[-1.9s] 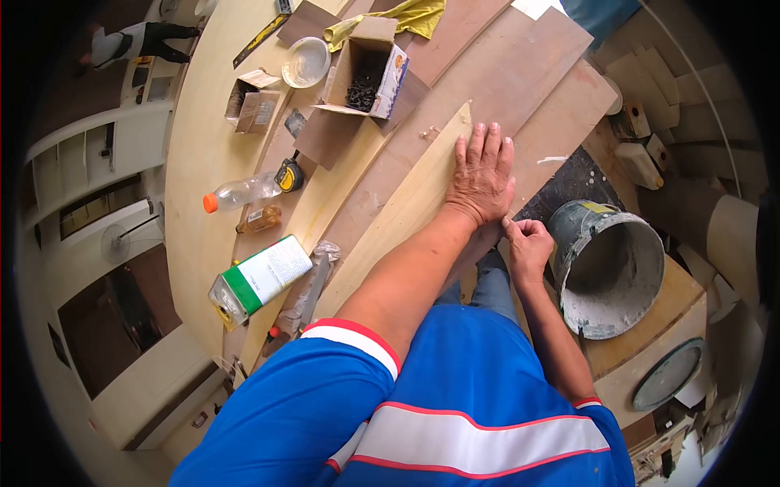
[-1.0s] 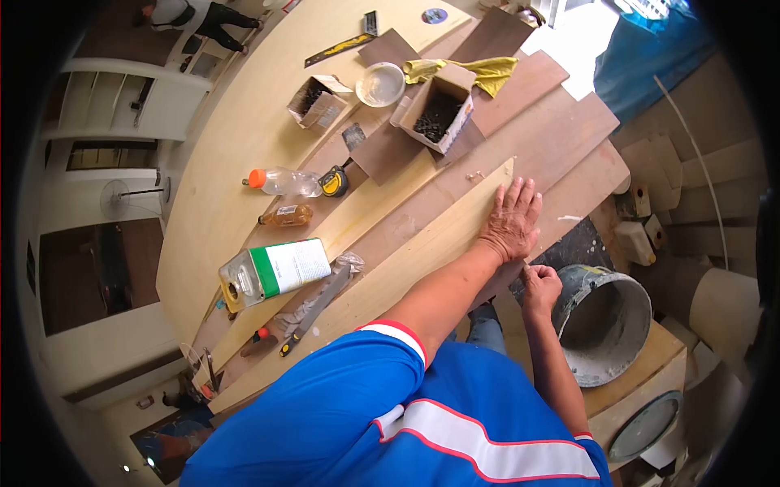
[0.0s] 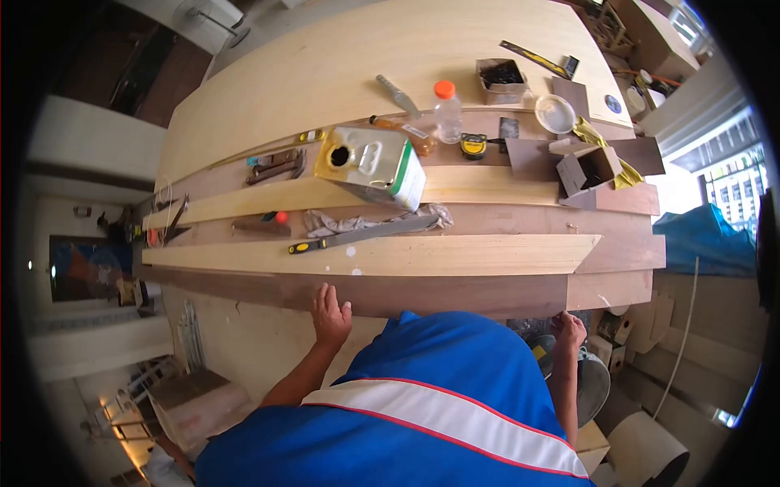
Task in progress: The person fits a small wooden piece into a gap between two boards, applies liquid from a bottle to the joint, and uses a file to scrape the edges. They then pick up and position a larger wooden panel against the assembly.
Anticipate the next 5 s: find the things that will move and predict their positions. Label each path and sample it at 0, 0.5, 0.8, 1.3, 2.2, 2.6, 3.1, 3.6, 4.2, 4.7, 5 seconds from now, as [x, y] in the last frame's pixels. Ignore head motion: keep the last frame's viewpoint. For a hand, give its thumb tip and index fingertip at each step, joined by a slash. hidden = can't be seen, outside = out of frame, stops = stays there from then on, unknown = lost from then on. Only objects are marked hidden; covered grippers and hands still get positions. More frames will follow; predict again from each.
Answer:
dark gray flat scraper: [508, 129] [508, 129] [508, 129] [511, 123] [496, 243] [509, 287] [474, 300] [473, 293] [473, 285] [487, 213] [490, 218]
yellowish scrap of dried glue film: hidden hidden hidden hidden hidden hidden hidden hidden [444, 216] [460, 242] [468, 262]
left hand: [346, 304]/[331, 287] [308, 313]/[304, 324] [307, 323]/[317, 334] [339, 372]/[339, 372] [501, 263]/[492, 242] [512, 289]/[514, 288] [494, 297]/[501, 294] [492, 282]/[488, 283] [439, 193]/[440, 198] [444, 224]/[442, 214] [461, 260]/[457, 251]
right hand: [565, 311]/[564, 316] [563, 291]/[571, 289] [521, 167]/[527, 164] [500, 122]/[513, 120] [505, 267]/[507, 253] [522, 300]/[546, 266] [497, 304]/[502, 305] [490, 309]/[497, 308] [498, 304]/[506, 308] [512, 243]/[536, 221] [472, 269]/[473, 263]

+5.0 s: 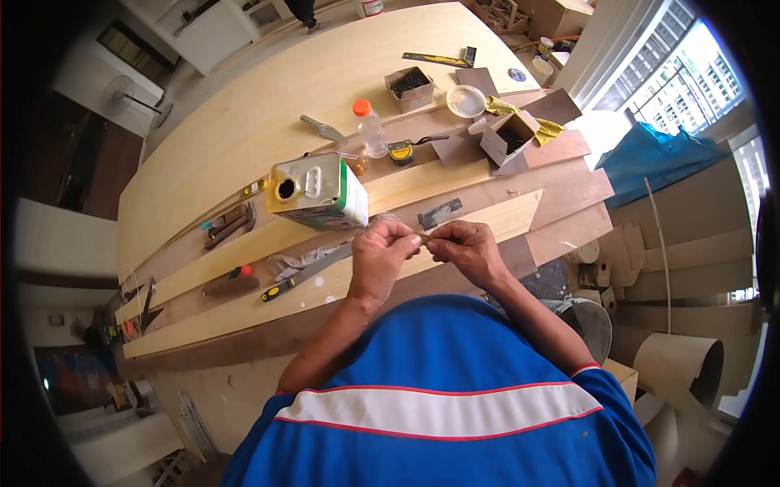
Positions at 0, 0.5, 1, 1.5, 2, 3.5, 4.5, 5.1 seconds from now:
bottle of amber liquid with dark cap: [355, 162] [355, 162] [355, 162] [355, 162] [355, 162] [258, 195] [275, 230] [392, 219]
yellowish scrap of dried glue film: [423, 239] [435, 262] [427, 258] [421, 251] [406, 258] [436, 266] [464, 266] [495, 281]
left hand: [416, 237]/[410, 232] [429, 261]/[429, 259] [408, 252]/[410, 258] [403, 262]/[404, 263] [351, 285]/[355, 275] [251, 189]/[254, 190] [278, 244]/[267, 197] [380, 200]/[389, 188]
right hand: [429, 243]/[428, 240] [438, 269]/[445, 270] [430, 261]/[428, 262] [414, 264]/[416, 254] [400, 272]/[403, 264] [427, 271]/[434, 272] [456, 266]/[455, 272] [490, 283]/[489, 277]

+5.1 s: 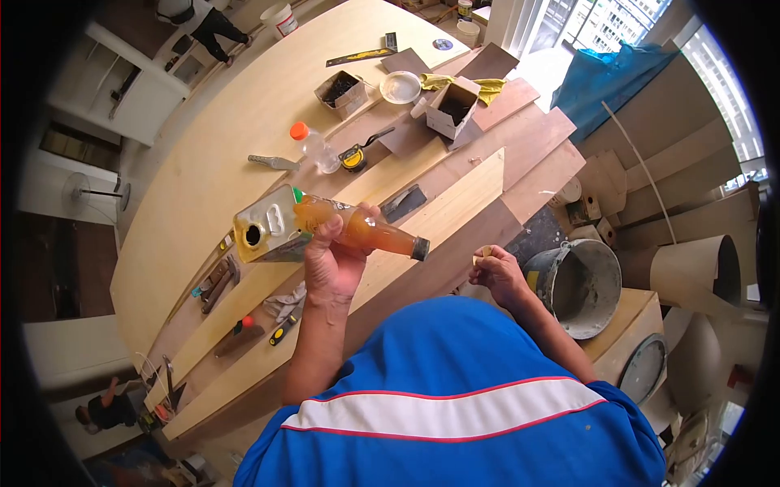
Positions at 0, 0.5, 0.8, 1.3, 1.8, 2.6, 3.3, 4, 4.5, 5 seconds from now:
bottle of amber liquid with dark cap: [360, 230] [417, 228] [420, 253] [407, 246] [408, 235] [429, 217] [431, 221] [424, 229] [426, 231] [431, 230]
left hand: [336, 220]/[344, 203] [377, 204]/[409, 209] [408, 224]/[431, 240] [401, 236]/[429, 252] [390, 190]/[388, 191] [465, 98]/[461, 102] [419, 106]/[422, 109] [394, 230]/[406, 225] [402, 234]/[405, 229] [412, 231]/[417, 224]
right hand: [478, 259]/[476, 253] [482, 256]/[465, 239] [451, 257]/[450, 240] [411, 255]/[411, 231] [410, 249]/[418, 230] stops

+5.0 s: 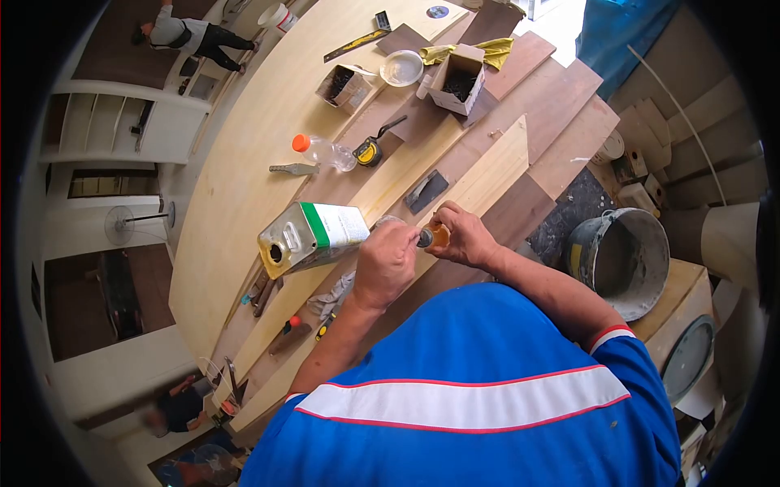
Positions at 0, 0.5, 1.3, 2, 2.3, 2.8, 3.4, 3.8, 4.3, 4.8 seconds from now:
small dark nail: hidden hidden [375, 200] [427, 185] [407, 236] [413, 241] [392, 169] [353, 45] hidden hidden
left hand: [414, 238]/[417, 231] [419, 240]/[417, 241] [361, 207]/[361, 203] [416, 186]/[421, 185] [400, 237]/[401, 234] [410, 247]/[411, 244] [416, 241]/[413, 239] [357, 73]/[347, 65] [407, 181]/[404, 175] [431, 279]/[434, 273]
right hand: [432, 250]/[438, 224] [432, 249]/[437, 224] [431, 249]/[437, 225] [436, 250]/[440, 224] [431, 249]/[437, 224] [431, 249]/[438, 224] [430, 249]/[437, 225] [431, 250]/[437, 226] [442, 249]/[442, 230] [479, 247]/[479, 237]

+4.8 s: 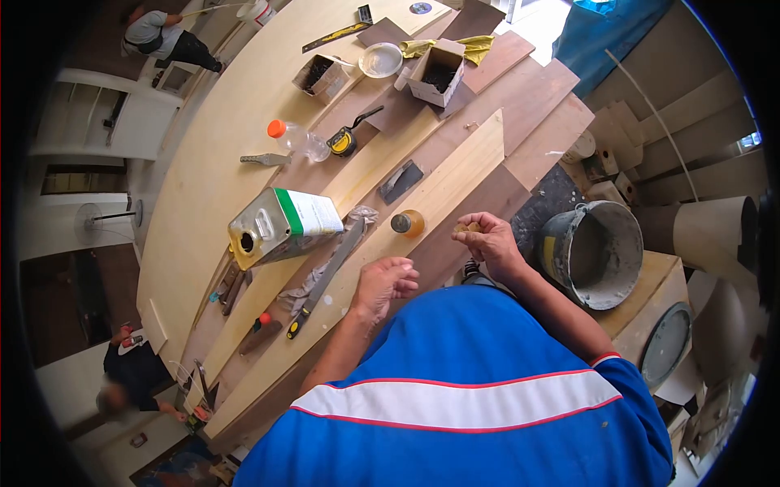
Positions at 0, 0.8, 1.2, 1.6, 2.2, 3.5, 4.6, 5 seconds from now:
yellowish scrap of dried glue film: [466, 228] [484, 288] [563, 318] [586, 317] [560, 244] [618, 277] [554, 240] [539, 200]
left hand: [409, 267]/[412, 262] [480, 287]/[480, 289] [561, 313]/[559, 316] [586, 313]/[585, 318] [559, 237]/[558, 239] [613, 271]/[610, 273] [547, 235]/[557, 232] [527, 188]/[535, 187]
right hand: [459, 233]/[458, 223] [487, 293]/[485, 288] [565, 323]/[564, 319] [585, 325]/[590, 316] [562, 244]/[566, 243] [619, 285]/[620, 286] [553, 242]/[551, 246] [540, 201]/[539, 200]

